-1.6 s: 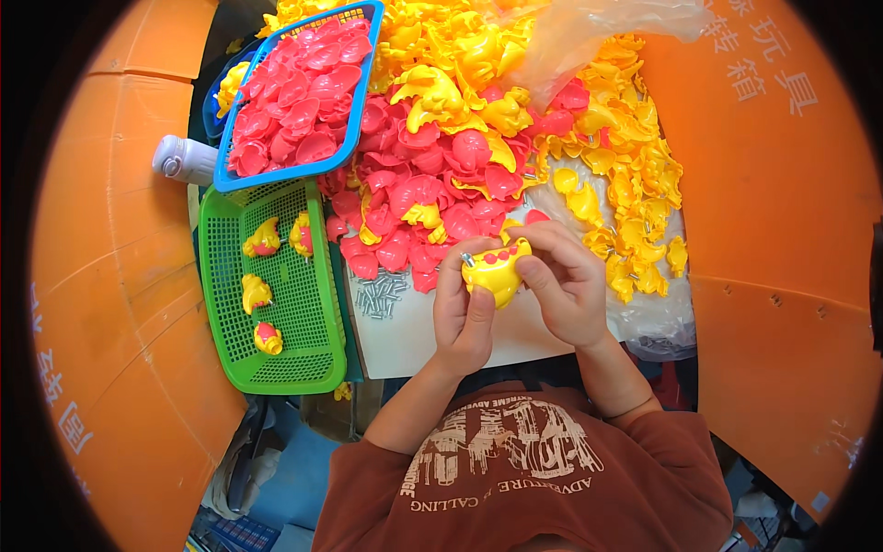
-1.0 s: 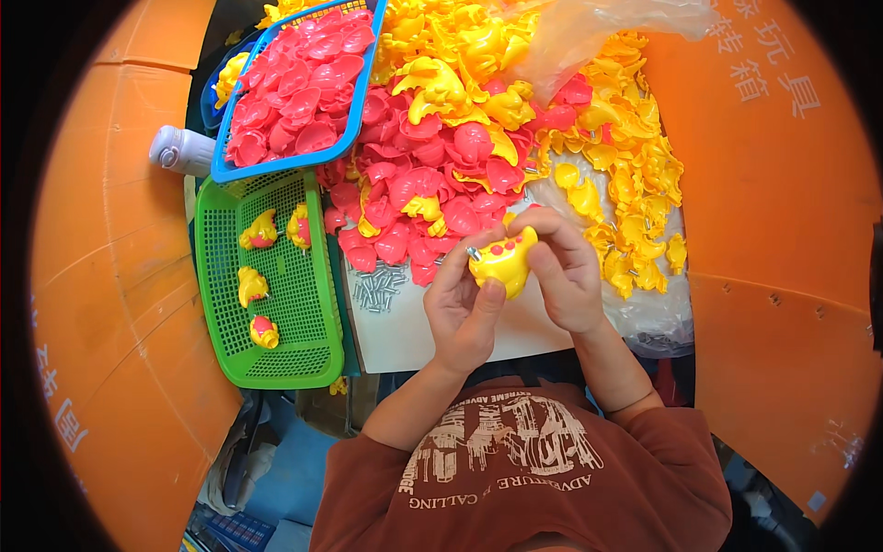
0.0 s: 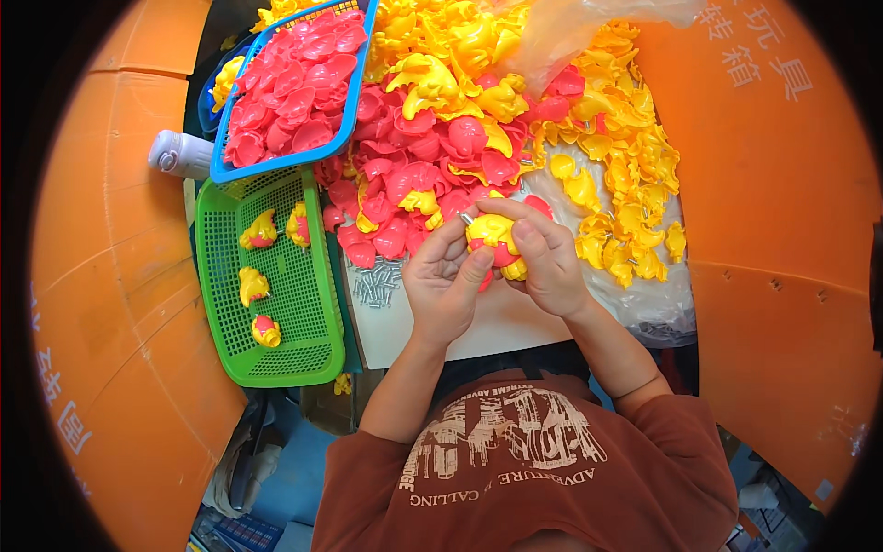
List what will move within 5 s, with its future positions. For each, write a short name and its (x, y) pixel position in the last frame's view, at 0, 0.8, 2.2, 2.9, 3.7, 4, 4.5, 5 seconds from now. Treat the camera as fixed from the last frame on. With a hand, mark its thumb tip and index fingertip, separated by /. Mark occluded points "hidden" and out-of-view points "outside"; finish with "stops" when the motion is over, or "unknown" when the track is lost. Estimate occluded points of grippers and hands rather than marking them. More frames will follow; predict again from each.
yellow and red toy dinosaur: (495, 241) (491, 244) (491, 252) (477, 236) (473, 229) (475, 229) (469, 233) (485, 222)
left hand: (488, 255)/(469, 206) (490, 263)/(474, 218) (493, 276)/(471, 218) (454, 238)/(460, 210) (492, 256)/(455, 203) (490, 256)/(457, 203) (460, 248)/(453, 216) (448, 230)/(459, 203)
right hand: (524, 220)/(484, 202) (499, 255)/(478, 209) (495, 282)/(484, 216) (495, 279)/(489, 215) (506, 246)/(491, 216) (504, 247)/(494, 220) (489, 267)/(485, 238) (498, 248)/(497, 203)

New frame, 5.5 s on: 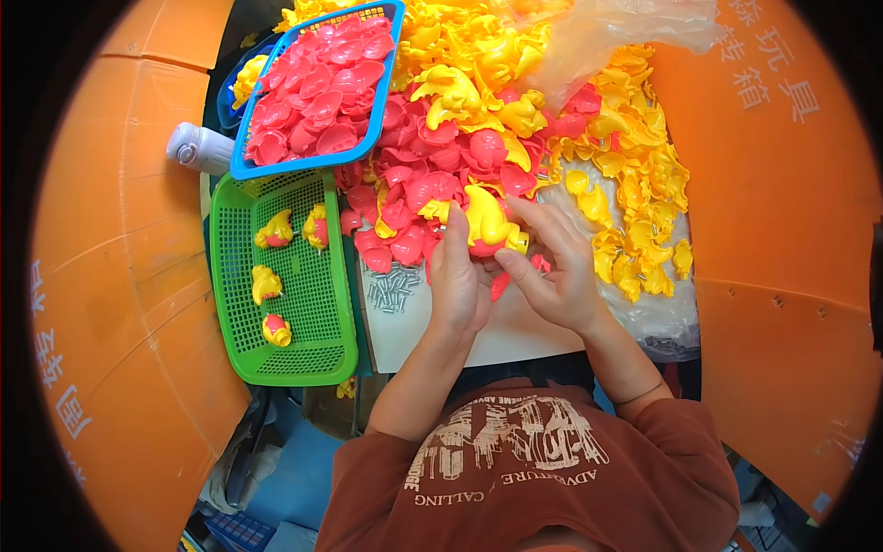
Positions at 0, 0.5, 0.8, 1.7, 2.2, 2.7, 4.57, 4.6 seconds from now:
yellow and red toy dinosaur: (488, 225) (501, 244) (508, 246) (548, 241) (574, 254) (549, 244) (525, 259) (515, 256)
left hand: (445, 212)/(484, 199) (488, 235)/(488, 209) (503, 249)/(487, 209) (541, 284)/(493, 210) (540, 283)/(502, 230) (524, 274)/(486, 228) (530, 283)/(488, 222) (527, 280)/(485, 221)
right hand: (504, 252)/(509, 206) (518, 256)/(499, 212) (522, 252)/(503, 218) (533, 274)/(525, 184) (609, 218)/(521, 229) (584, 174)/(505, 218) (554, 214)/(525, 201) (556, 207)/(526, 183)

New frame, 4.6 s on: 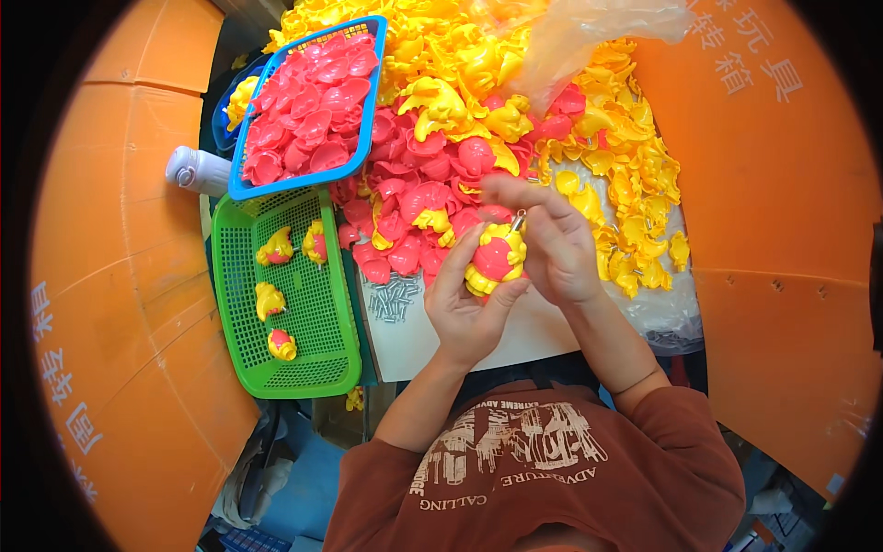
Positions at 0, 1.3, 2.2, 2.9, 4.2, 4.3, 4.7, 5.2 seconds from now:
yellow and red toy dinosaur: (495, 258) (476, 285) (302, 319) stops
small yellow plastic piece: hidden (525, 233) (488, 257) (528, 249) (519, 251) (515, 249) (517, 241) (247, 274)
left hand: (522, 282)/(477, 227) (454, 302)/(459, 265) (460, 237)/(489, 232) (508, 217)/(520, 217) (498, 217)/(518, 217) (497, 215)/(519, 216) (511, 222)/(511, 214) (250, 259)/(249, 246)
right hand: (545, 209)/(514, 187) (498, 258)/(487, 272) (524, 248)/(526, 232) (591, 169)/(592, 170) (576, 167)/(582, 165) (574, 191)/(580, 189) (567, 217)/(566, 198) (573, 183)/(580, 176)

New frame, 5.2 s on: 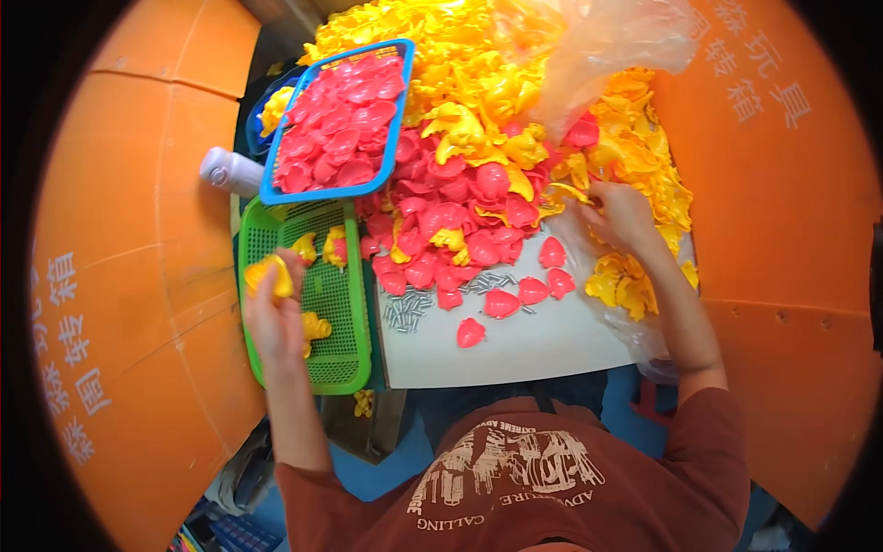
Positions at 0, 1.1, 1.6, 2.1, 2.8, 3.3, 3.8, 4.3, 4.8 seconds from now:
red plastic shell: (501, 304) (501, 304) (483, 318) (472, 280) hidden hidden hidden hidden hidden
red plastic shell: (559, 283) (559, 283) (526, 283) (519, 261) hidden hidden hidden hidden hidden
left hand: (272, 264)/(271, 252) (347, 222)/(341, 194) (499, 328)/(482, 291) (490, 293)/(488, 274) (522, 311)/(520, 291) (447, 228)/(446, 215) (485, 291)/(483, 269) (498, 282)/(491, 254) (455, 278)/(455, 269)
right hand: (582, 209)/(589, 202) (577, 276)/(581, 263) (546, 293)/(532, 268) (540, 271)/(537, 265) (546, 268)/(549, 247) (496, 225)/(502, 200) (529, 276)/(525, 256) (592, 202)/(594, 190) (535, 313)/(535, 309)

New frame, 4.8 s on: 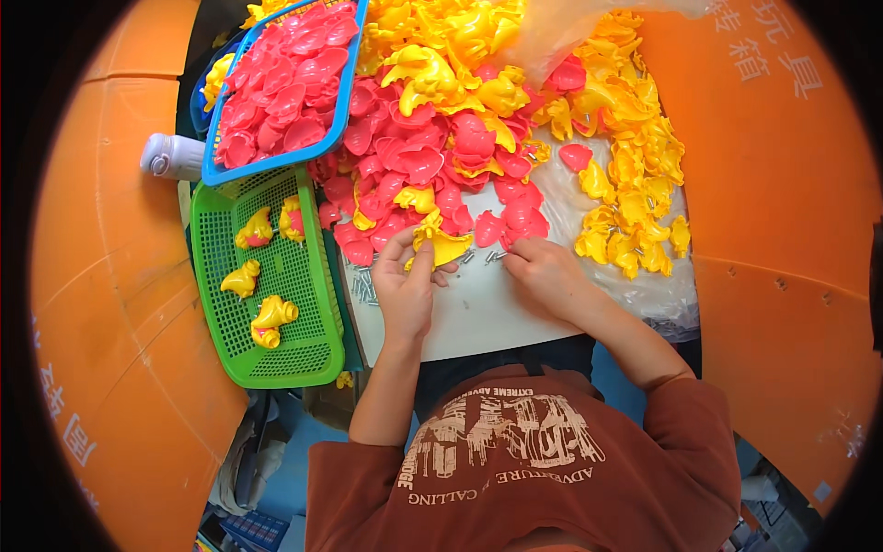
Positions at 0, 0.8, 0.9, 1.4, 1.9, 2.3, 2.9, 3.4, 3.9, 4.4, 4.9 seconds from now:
yellow dinosaur half shell: (439, 243) (490, 241) (494, 240) (494, 240) (456, 240) (453, 252) (469, 233) (476, 231) (481, 231) (485, 233) (487, 240)
small metal pin: hidden (501, 223) (509, 218) (498, 221) (437, 219) (428, 238) (450, 234) (449, 219) (450, 223) (455, 226) (457, 231)
red plastic belly piece: hidden hidden hidden hidden hidden hidden (503, 225) (514, 231) (476, 249) (477, 252) (474, 260)
left hand: (430, 240)/(429, 229) (490, 241)/(485, 220) (492, 240)/(486, 220) (490, 242)/(483, 219) (462, 246)/(447, 222) (467, 252)/(455, 230) (470, 221)/(464, 205) (441, 212)/(468, 193) (423, 220)/(478, 200) (432, 224)/(480, 210) (433, 228)/(484, 219)
right hand: (519, 272)/(520, 269) (516, 229)/(508, 206) (517, 228)/(510, 207) (507, 225)/(501, 206) (514, 197)/(509, 188) (505, 219)/(534, 198) (510, 246)/(514, 207) (525, 253)/(517, 246) (492, 262)/(485, 254) (492, 270)/(490, 260) (487, 280)/(491, 267)

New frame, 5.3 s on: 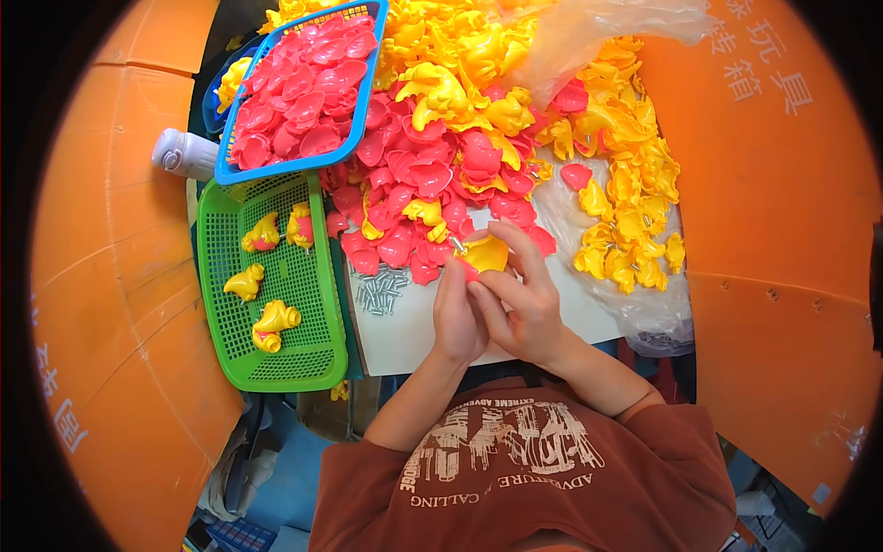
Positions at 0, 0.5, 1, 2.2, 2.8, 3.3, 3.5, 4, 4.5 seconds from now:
yellow dinosaur half shell: (484, 255) (434, 260) (426, 266) (408, 286) (429, 283) (463, 275) (477, 279) stops
small metal pin: (457, 244) (405, 257) (394, 257) (379, 273) (402, 269) (436, 255) (457, 253) stops
red plastic belly piece: (468, 272) (416, 276) (414, 287) (395, 301) (416, 298) (448, 292) (464, 292) stops
left hand: (446, 258)/(483, 236) (417, 267)/(426, 240) (400, 272)/(412, 245) (373, 282)/(402, 262) (396, 277)/(422, 262) (433, 265)/(457, 250) (452, 261)/(475, 246) stops
right hand: (475, 291)/(478, 279) (548, 188)/(551, 180) (503, 172)/(507, 166) (496, 213)/(497, 206) (524, 245)/(529, 242) (519, 247)/(523, 242) (504, 263)/(503, 248) (501, 274)/(487, 252) (494, 268)/(489, 250)

